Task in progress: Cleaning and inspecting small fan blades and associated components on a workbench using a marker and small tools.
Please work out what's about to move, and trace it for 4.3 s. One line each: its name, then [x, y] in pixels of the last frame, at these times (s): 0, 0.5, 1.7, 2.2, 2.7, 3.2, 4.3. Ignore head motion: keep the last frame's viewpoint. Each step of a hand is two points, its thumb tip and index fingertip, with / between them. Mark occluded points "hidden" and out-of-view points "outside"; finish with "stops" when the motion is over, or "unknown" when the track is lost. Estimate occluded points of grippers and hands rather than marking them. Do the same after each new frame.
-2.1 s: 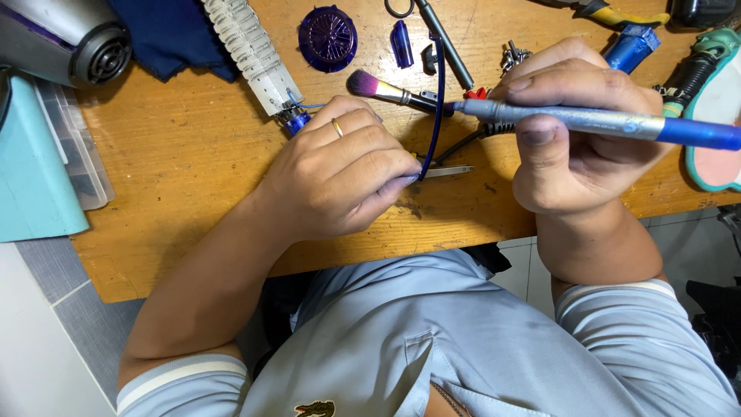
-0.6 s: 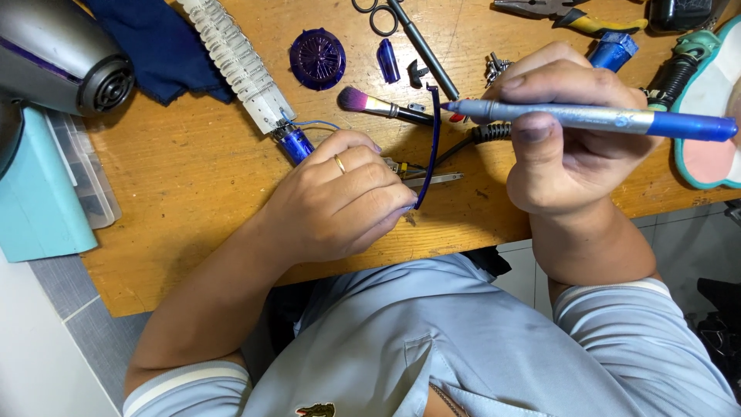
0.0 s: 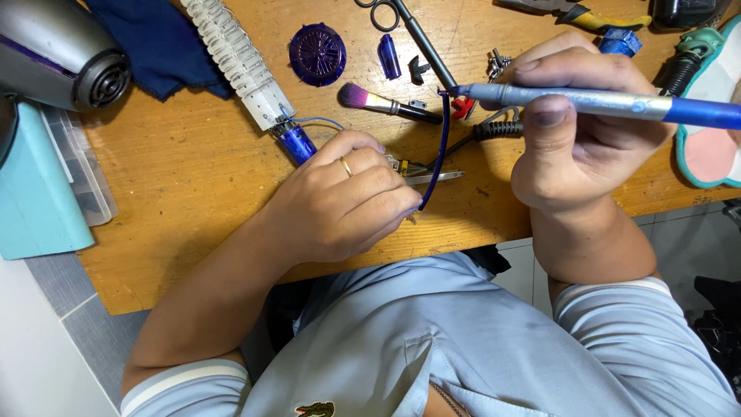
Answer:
silver and blue marker pen: [602, 103] [605, 104] [564, 138] [540, 140] [532, 141] [522, 147] [517, 149]
curved purple plastic strip: [442, 151] [444, 152] [429, 136] [426, 132] [424, 130] [424, 130] [418, 122]
left hand: [406, 191]/[405, 200] [407, 194]/[407, 200] [392, 174]/[380, 192] [389, 170]/[385, 186] [389, 169]/[387, 182] [388, 168]/[385, 180] [382, 160]/[381, 176]
right hand: [547, 95]/[527, 76] [557, 97]/[536, 79] [503, 127]/[495, 94] [474, 129]/[471, 98] [468, 130]/[466, 103] [464, 132]/[457, 114] [457, 135]/[453, 122]

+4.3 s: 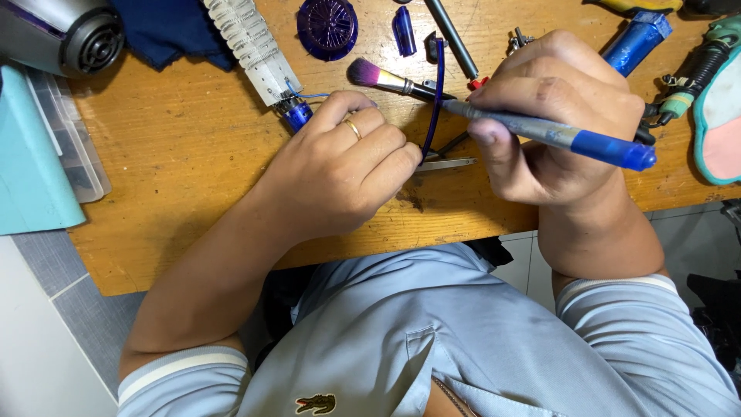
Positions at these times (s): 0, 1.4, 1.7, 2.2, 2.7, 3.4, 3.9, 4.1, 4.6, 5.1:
silver and blue marker pen: [546, 132] [510, 161] [509, 164] [512, 160] [603, 87] [596, 44] [620, 28] [551, 70] [513, 74] [491, 89]
curved purple plastic strip: [438, 101] [418, 84] [418, 85] [418, 85] [429, 65] [419, 72] [453, 104] [427, 157] [411, 149] [405, 156]
left hand: [397, 141]/[393, 158] [401, 122]/[394, 135] [400, 120]/[392, 138] [402, 123]/[395, 136] [395, 131]/[395, 130] [360, 127]/[360, 112] [398, 152]/[414, 140] [387, 119]/[417, 114] [410, 149]/[428, 125] [399, 124]/[436, 134]
right hand: [482, 115]/[476, 101] [447, 157]/[443, 139] [445, 160]/[442, 139] [447, 158]/[445, 139] [573, 59]/[589, 29] [507, 59]/outside [536, 54]/outside [483, 110]/[510, 46] [458, 112]/[475, 61] [442, 116]/[448, 74]

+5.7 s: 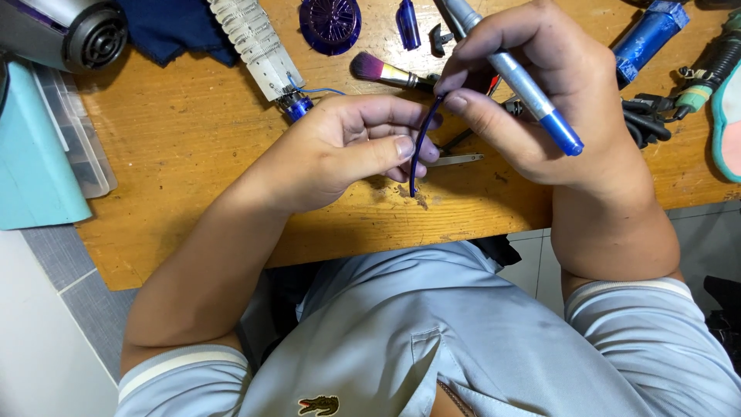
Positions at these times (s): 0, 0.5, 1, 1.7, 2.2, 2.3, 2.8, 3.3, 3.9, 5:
silver and blue marker pen: [509, 70] [510, 69] [511, 71] [522, 65] [574, 23] [607, 45] [587, 112] [550, 132] [544, 138] [527, 150]
curved purple plastic strip: [419, 142] [416, 140] [416, 139] [420, 142] [407, 131] [403, 126] [403, 126] [400, 125] [402, 125] [401, 119]
left hand: [409, 145]/[438, 122] [413, 151]/[432, 123] [405, 127]/[435, 118] [411, 143]/[436, 125] [397, 131]/[428, 111] [392, 125]/[423, 104] [392, 125]/[423, 105] [390, 127]/[421, 106] [390, 126]/[418, 106] [391, 117]/[422, 91]
right hand: [450, 95]/[470, 51] [448, 93]/[471, 48] [448, 91]/[471, 47] [455, 87]/[481, 41] [536, 39]/outside [562, 39]/outside [539, 107]/[534, 75] [500, 120]/[498, 88] [486, 131]/[484, 106] [473, 150]/[469, 120]

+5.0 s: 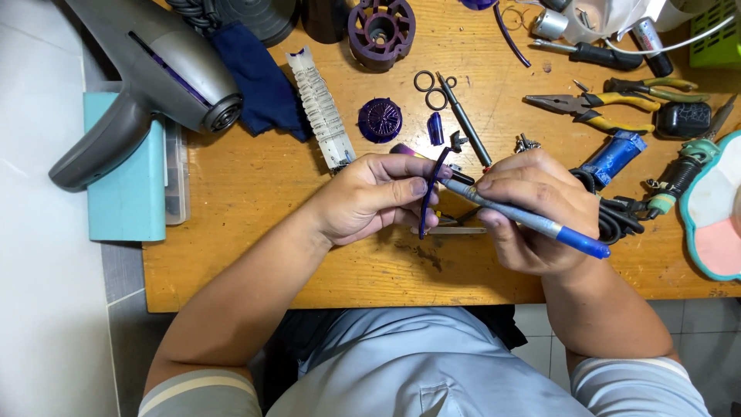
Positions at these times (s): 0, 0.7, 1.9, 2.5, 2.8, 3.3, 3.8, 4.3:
silver and blue marker pen: [521, 217] [514, 228] [506, 252] [508, 250] [505, 251] [506, 250] [510, 241] [515, 236]
right hand: [483, 213]/[480, 194] [475, 220]/[471, 204] [461, 248]/[455, 232] [463, 248]/[456, 232] [458, 252]/[452, 233] [460, 250]/[454, 229] [467, 237]/[464, 217] [470, 232]/[469, 210]

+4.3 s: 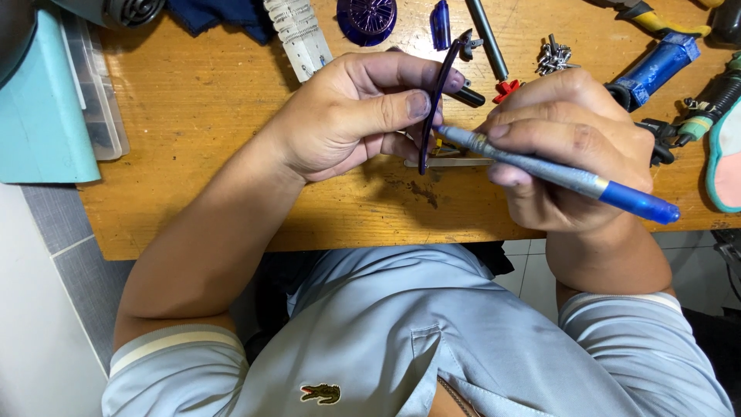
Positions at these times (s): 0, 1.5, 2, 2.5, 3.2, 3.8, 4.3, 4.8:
silver and blue marker pen: [553, 173] [567, 166] [556, 184] [586, 143] [599, 137] [572, 73] [547, 86] [559, 110]
curved purple plastic strip: [432, 104] [435, 119] [435, 119] [435, 122] [435, 126] [438, 132] [448, 131] [437, 114]
left hand: [424, 106]/[454, 81] [428, 121]/[458, 96] [428, 118]/[458, 95] [428, 126]/[458, 101] [428, 128]/[460, 104] [429, 133]/[459, 114] [437, 140]/[462, 112] [446, 123]/[458, 100]
right hand: [494, 167]/[492, 138] [508, 156]/[506, 129] [494, 175]/[488, 150] [527, 135]/[528, 111] [544, 123]/[545, 93] [510, 86]/[549, 35] [488, 96]/[523, 63] [524, 112]/[545, 81]

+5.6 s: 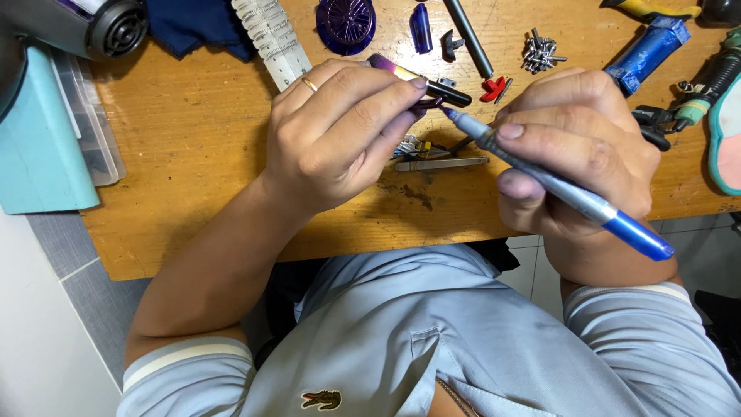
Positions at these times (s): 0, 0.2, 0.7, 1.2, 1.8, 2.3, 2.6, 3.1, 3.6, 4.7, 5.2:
silver and blue marker pen: [553, 184] [553, 182] [555, 181] [583, 168] [537, 172] [534, 179] [531, 178] [529, 180] [522, 176] [514, 174] [514, 167]
curved purple plastic strip: [421, 105] [422, 106] [425, 101] [402, 89] [399, 113] [405, 127] [406, 129] [404, 125] [402, 118] [394, 99] [397, 106]
left hand: [409, 97]/[415, 84] [410, 96]/[415, 85] [410, 91]/[416, 80] [411, 98]/[410, 72] [394, 99]/[414, 82] [401, 114]/[422, 98] [402, 114]/[423, 99] [402, 111]/[423, 95] [398, 104]/[416, 87] [392, 78]/[410, 63] [396, 90]/[418, 69]
right hand: [513, 175]/[508, 134] [511, 173]/[507, 131] [512, 166]/[507, 127] [536, 149]/[530, 114] [489, 169]/[482, 136] [481, 175]/[468, 147] [480, 177]/[467, 150] [471, 181]/[461, 155] [475, 182]/[462, 152] [465, 179]/[451, 156] [460, 175]/[449, 148]

